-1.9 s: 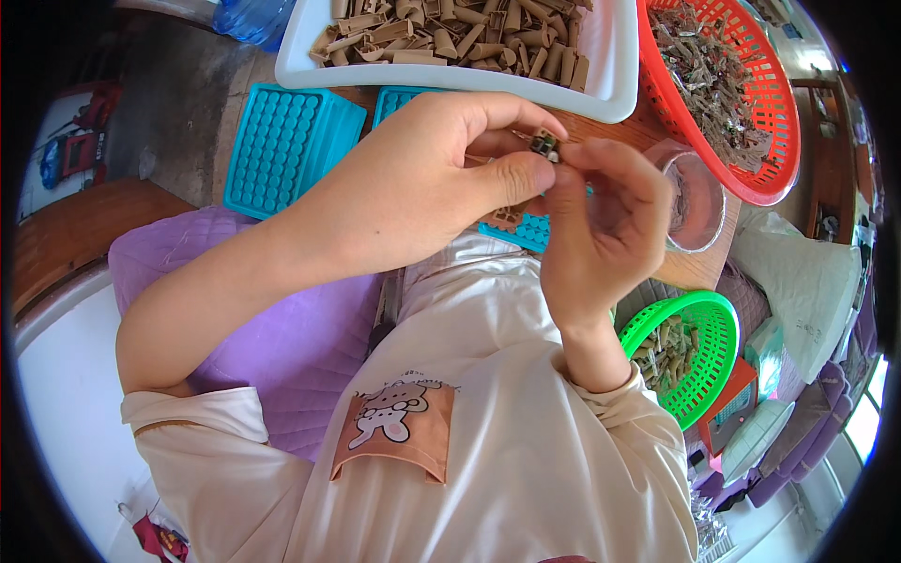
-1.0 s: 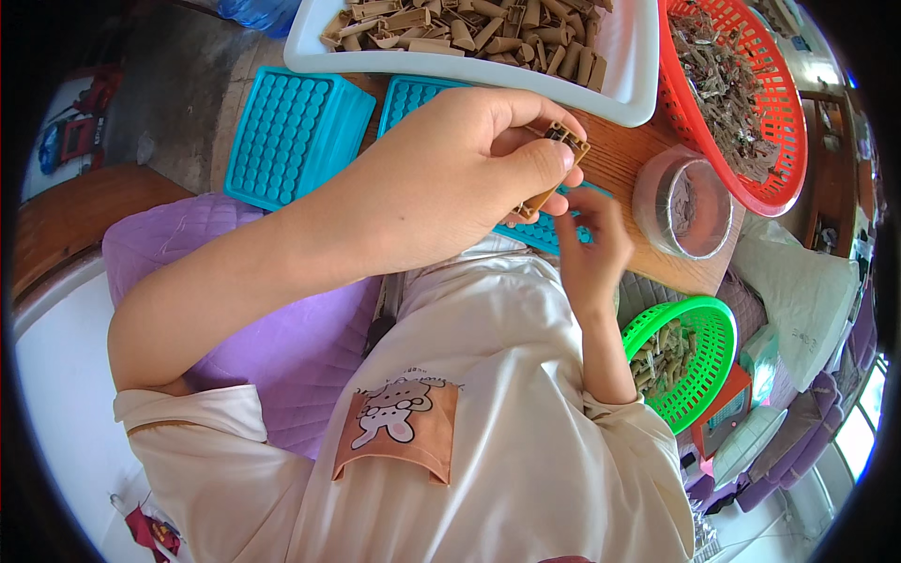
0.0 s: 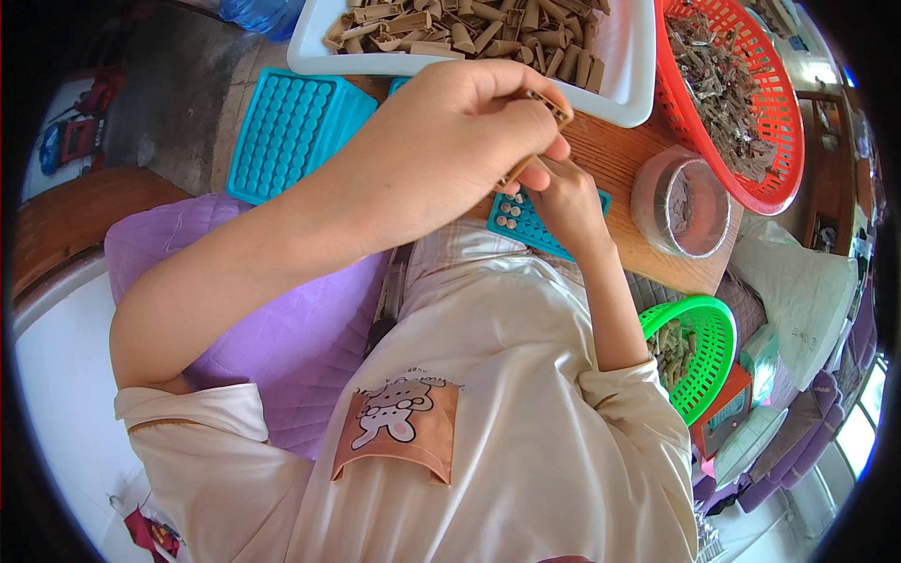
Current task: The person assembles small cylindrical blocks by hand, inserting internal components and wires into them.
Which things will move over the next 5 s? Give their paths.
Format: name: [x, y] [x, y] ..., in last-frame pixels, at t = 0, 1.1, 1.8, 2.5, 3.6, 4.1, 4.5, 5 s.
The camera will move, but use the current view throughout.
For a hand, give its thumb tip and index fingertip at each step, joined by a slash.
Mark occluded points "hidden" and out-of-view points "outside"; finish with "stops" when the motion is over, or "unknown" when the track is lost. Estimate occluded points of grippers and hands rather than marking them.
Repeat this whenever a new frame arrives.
tan half-shell casing with circuit and wire: [538, 137] [558, 190] [533, 240] [559, 264] [588, 161] [560, 148] [564, 205] [525, 137]
tan half-shell cover: hidden hidden hidden hidden [608, 174] [567, 157] [568, 190] [535, 136]
left hand: [541, 114]/[562, 119] [543, 207]/[563, 182] [517, 262]/[528, 240] [548, 290]/[564, 269] [593, 197]/[596, 135] [570, 188]/[566, 124] [598, 243]/[596, 176] [559, 126]/[554, 106]
right hand: [532, 178]/[528, 161] [566, 204]/[596, 203] [541, 251]/[547, 205] [406, 7]/outside [566, 216]/[582, 172] [525, 194]/[541, 162] [474, 212]/[490, 190] [661, 195]/[668, 179]

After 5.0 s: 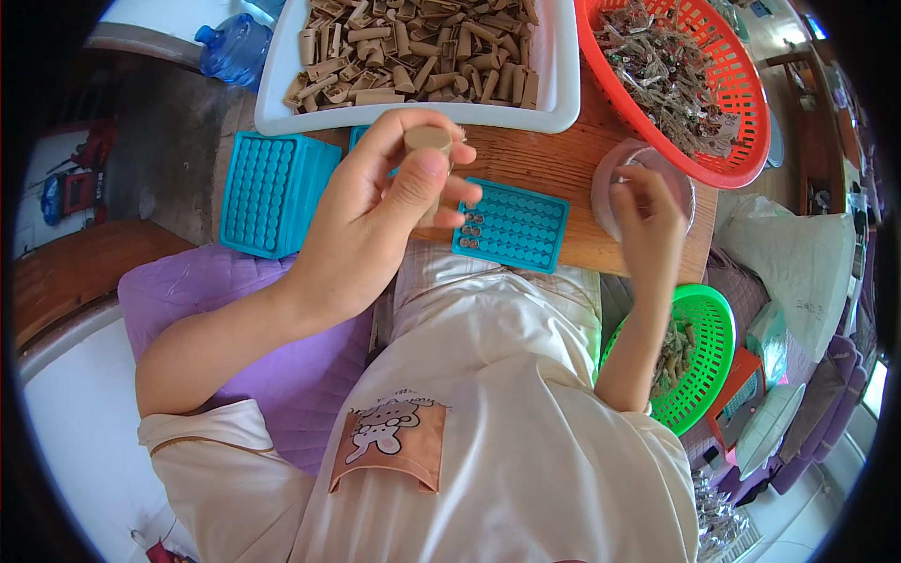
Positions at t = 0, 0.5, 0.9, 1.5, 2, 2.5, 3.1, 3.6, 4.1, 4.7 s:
tan half-shell casing with circuit and wire: [425, 169] [456, 207] [470, 213] [475, 241] [459, 235] [473, 208] [464, 199] [471, 215] [460, 208] [520, 257]
tan half-shell cover: [434, 166] [463, 210] [477, 214] [482, 244] [466, 237] [482, 209] [472, 200] [479, 216] [468, 210] [520, 238]
small plastic pull tab: hidden hidden hidden hidden [481, 219] [503, 182] [485, 174] [492, 191] [481, 184] hidden
left hand: [439, 155]/[457, 134] [443, 170]/[479, 169] [473, 209]/[496, 183] [489, 218]/[495, 216] [467, 203]/[481, 223] [474, 176]/[492, 181] [456, 166]/[485, 170] [466, 190]/[488, 194] [461, 183]/[475, 184] [500, 265]/[526, 225]
right hand: [613, 193]/[618, 175] [640, 197]/[640, 187] [672, 194]/[665, 179] [532, 234]/[536, 206] [502, 218]/[502, 200] [514, 176]/[519, 161] [497, 173]/[500, 166] [500, 185]/[502, 180] [488, 181]/[490, 178] [480, 262]/[496, 192]

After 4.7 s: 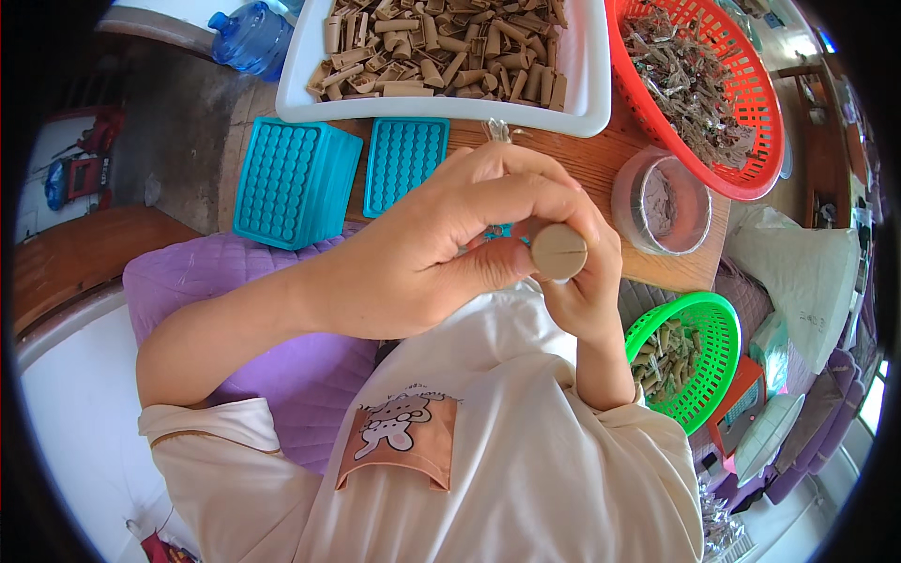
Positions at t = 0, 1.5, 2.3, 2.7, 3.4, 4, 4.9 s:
tan half-shell casing with circuit and wire: [558, 259] [539, 390] hidden hidden hidden hidden hidden
tan half-shell cover: [558, 241] [541, 382] hidden hidden hidden hidden hidden
tan half-shell casing: hidden hidden hidden hidden [507, 204] [499, 248] [495, 259]
left hand: [542, 267]/[567, 228] [510, 400]/[476, 339] [486, 301]/[499, 294] [472, 302]/[478, 296] [506, 203]/[526, 197] [506, 267]/[514, 257] [499, 281]/[516, 265]
right hand: [514, 262]/[532, 193] [538, 410]/[577, 367] [558, 126]/[542, 107] [495, 57]/[480, 49] [555, 192]/[525, 150] [740, 111]/[732, 104] [766, 69]/[759, 62]

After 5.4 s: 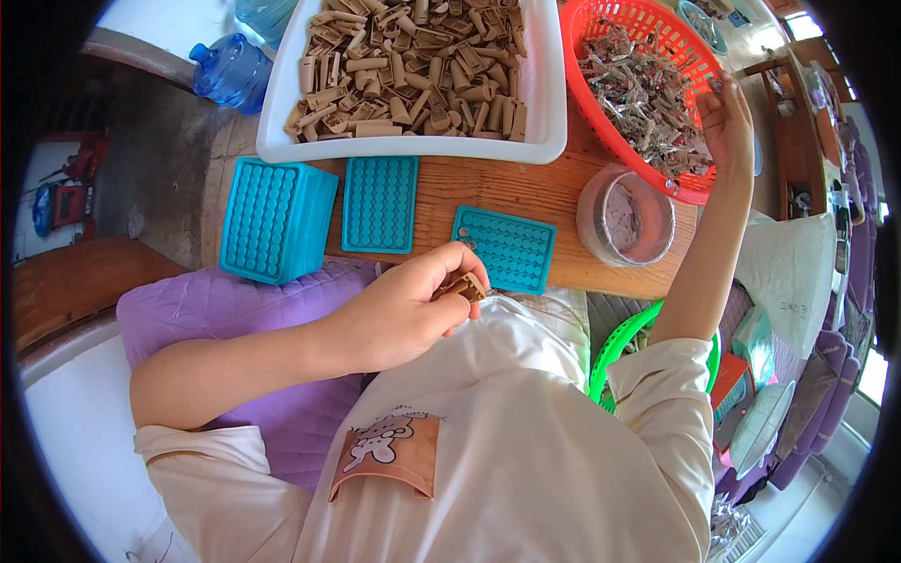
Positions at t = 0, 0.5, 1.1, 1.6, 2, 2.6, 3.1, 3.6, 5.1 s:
tan half-shell casing: [462, 289] [466, 282] [446, 267] [449, 274] [448, 208] [460, 234] [458, 220] [448, 198] [462, 235]
LED circuit module with wire bundle: [715, 87] [752, 113] [505, 277] [534, 287] [514, 249] [482, 251] [453, 216] [442, 187] [459, 213]
left hand: [471, 308]/[486, 295] [465, 313]/[487, 288] [494, 293]/[486, 264] [495, 309]/[485, 270] [452, 217]/[476, 197] [484, 288]/[472, 203] [463, 226]/[471, 169] [422, 174]/[450, 133] [466, 227]/[478, 196]
right hand: [729, 85]/[719, 76] [767, 122]/[751, 102] [506, 282]/[512, 268] [509, 303]/[527, 268] [514, 267]/[545, 237] [478, 270]/[504, 254] [473, 257]/[498, 236] [461, 247]/[514, 186] [482, 226]/[481, 216]

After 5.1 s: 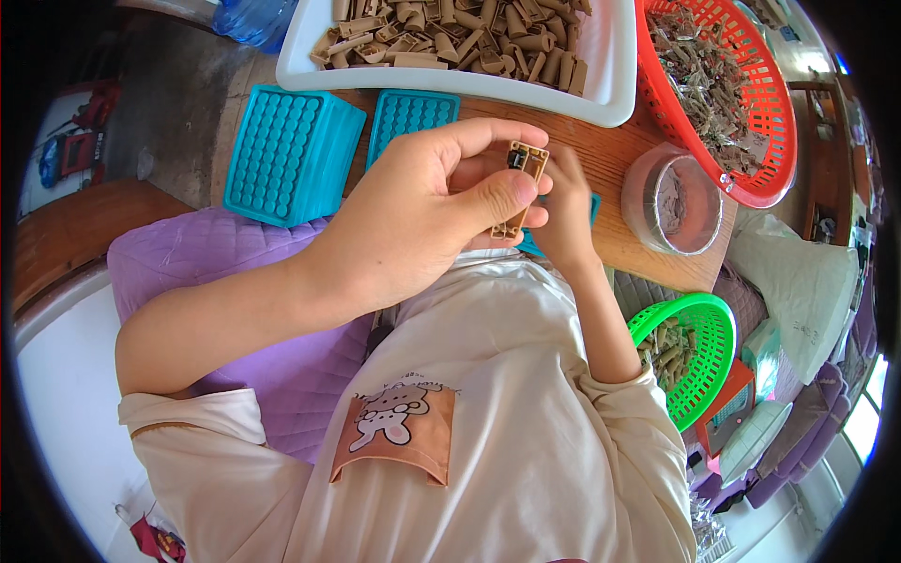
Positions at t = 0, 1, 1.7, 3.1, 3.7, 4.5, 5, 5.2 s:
tan half-shell casing: [518, 189] [509, 193] [536, 212] [534, 207] [520, 233] [530, 264] [525, 237] [525, 188]
LED circuit module with wire bundle: [517, 162] [507, 172] [533, 216] [530, 210] [519, 235] [526, 265] [528, 203] [528, 169]
tan half-shell cover: hidden hidden hidden hidden hidden hidden [562, 2] [614, 80]
silver button battery: hidden hidden [547, 222] hidden hidden hidden hidden [535, 167]
silver button battery: hidden hidden hidden [553, 225] hidden hidden hidden [532, 181]
left hand: [528, 179]/[539, 146] [516, 185]/[542, 177] [530, 245]/[546, 198] [525, 236]/[545, 201] [503, 257]/[513, 226] [523, 292]/[541, 282] [532, 235]/[559, 223] [514, 165]/[555, 141]
right hand: [522, 183]/[524, 172] [517, 205]/[518, 195] [557, 227]/[573, 220] [542, 223]/[568, 218] [537, 248]/[550, 230] [518, 3]/outside outside [625, 83]/[630, 65]

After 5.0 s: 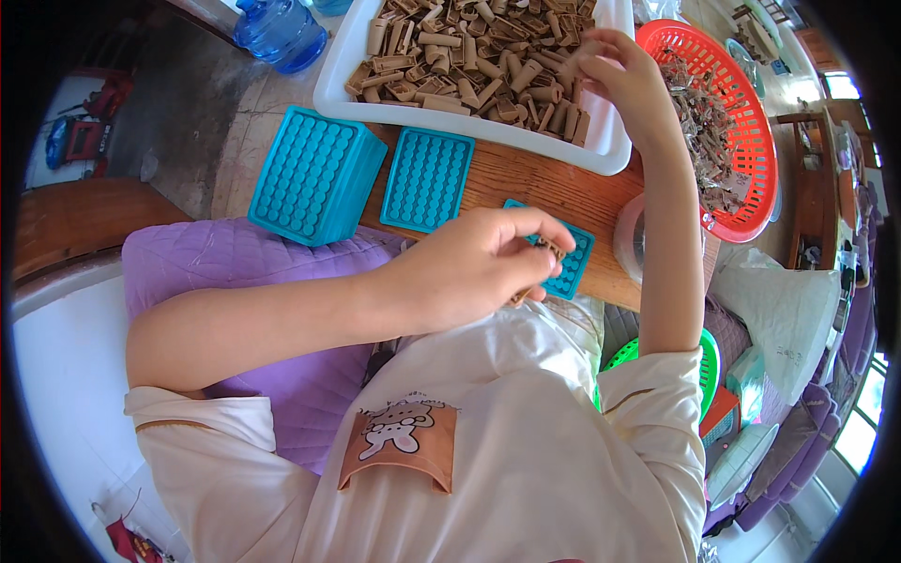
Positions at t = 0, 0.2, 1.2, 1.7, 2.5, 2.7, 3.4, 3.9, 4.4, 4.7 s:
tan half-shell casing: [539, 267] [544, 226] [553, 169] [551, 155] [561, 235] [570, 243] [546, 244] [533, 245] [528, 259] [525, 265]
LED circuit module with wire bundle: [545, 239] [548, 211] hidden hidden hidden hidden hidden hidden hidden hidden
tan half-shell cover: [577, 61] [616, 135] [566, 176] [563, 168] [568, 220] [582, 236] [555, 244] [540, 249] [535, 262] [532, 268]
left hand: [547, 266]/[567, 257] [539, 207]/[569, 189] [558, 194]/[562, 142] [554, 179]/[558, 128] [597, 273]/[585, 201] [599, 289]/[594, 222] [564, 212]/[557, 235] [541, 239]/[551, 222] unknown
right hand: [588, 56]/[586, 44] [626, 138]/[631, 122] [550, 210]/[566, 186] [543, 206]/[563, 184] [476, 249]/[492, 230] [479, 249]/[492, 233] [655, 234]/[656, 224] [655, 225]/[654, 223] [654, 227]/[654, 220] [661, 222]/[659, 213]

